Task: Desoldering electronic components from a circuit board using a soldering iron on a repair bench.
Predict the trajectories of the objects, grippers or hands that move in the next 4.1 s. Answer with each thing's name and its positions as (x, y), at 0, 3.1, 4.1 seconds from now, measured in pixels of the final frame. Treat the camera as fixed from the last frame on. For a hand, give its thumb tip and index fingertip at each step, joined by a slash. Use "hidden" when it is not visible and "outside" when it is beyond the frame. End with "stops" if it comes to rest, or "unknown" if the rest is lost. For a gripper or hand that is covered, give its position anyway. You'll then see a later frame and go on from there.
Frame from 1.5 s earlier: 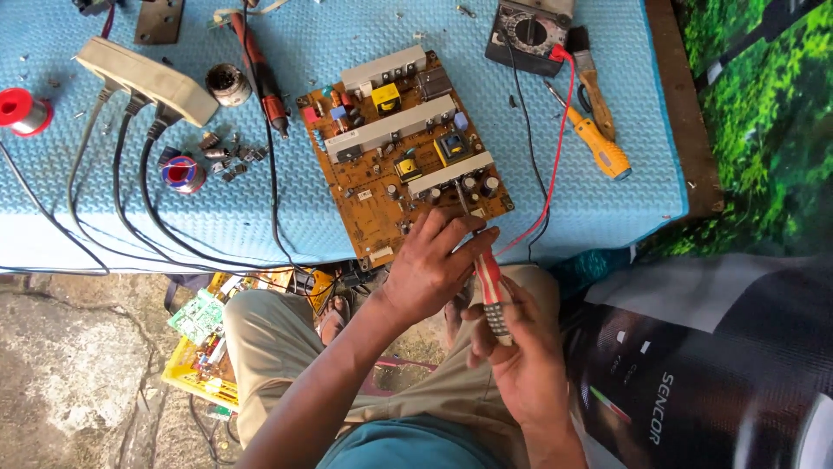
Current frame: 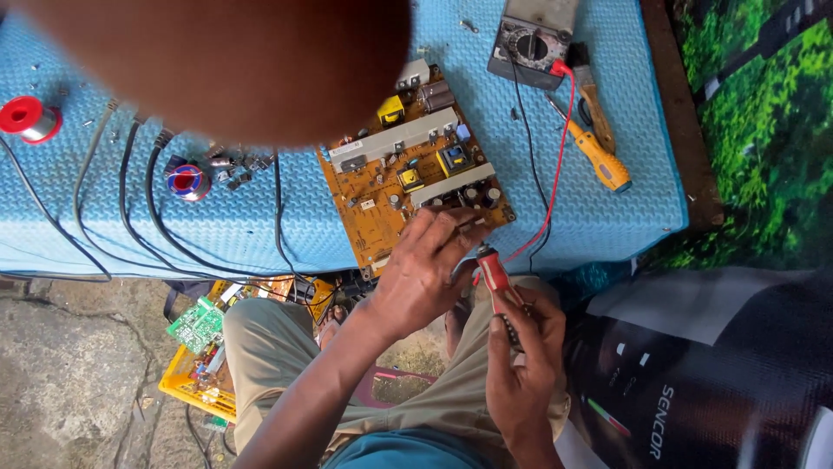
left hand: (479, 254)/(486, 224) (446, 221)/(463, 183) (464, 200)/(467, 181)
right hand: (501, 322)/(498, 294) (493, 316)/(515, 302) (506, 321)/(531, 299)

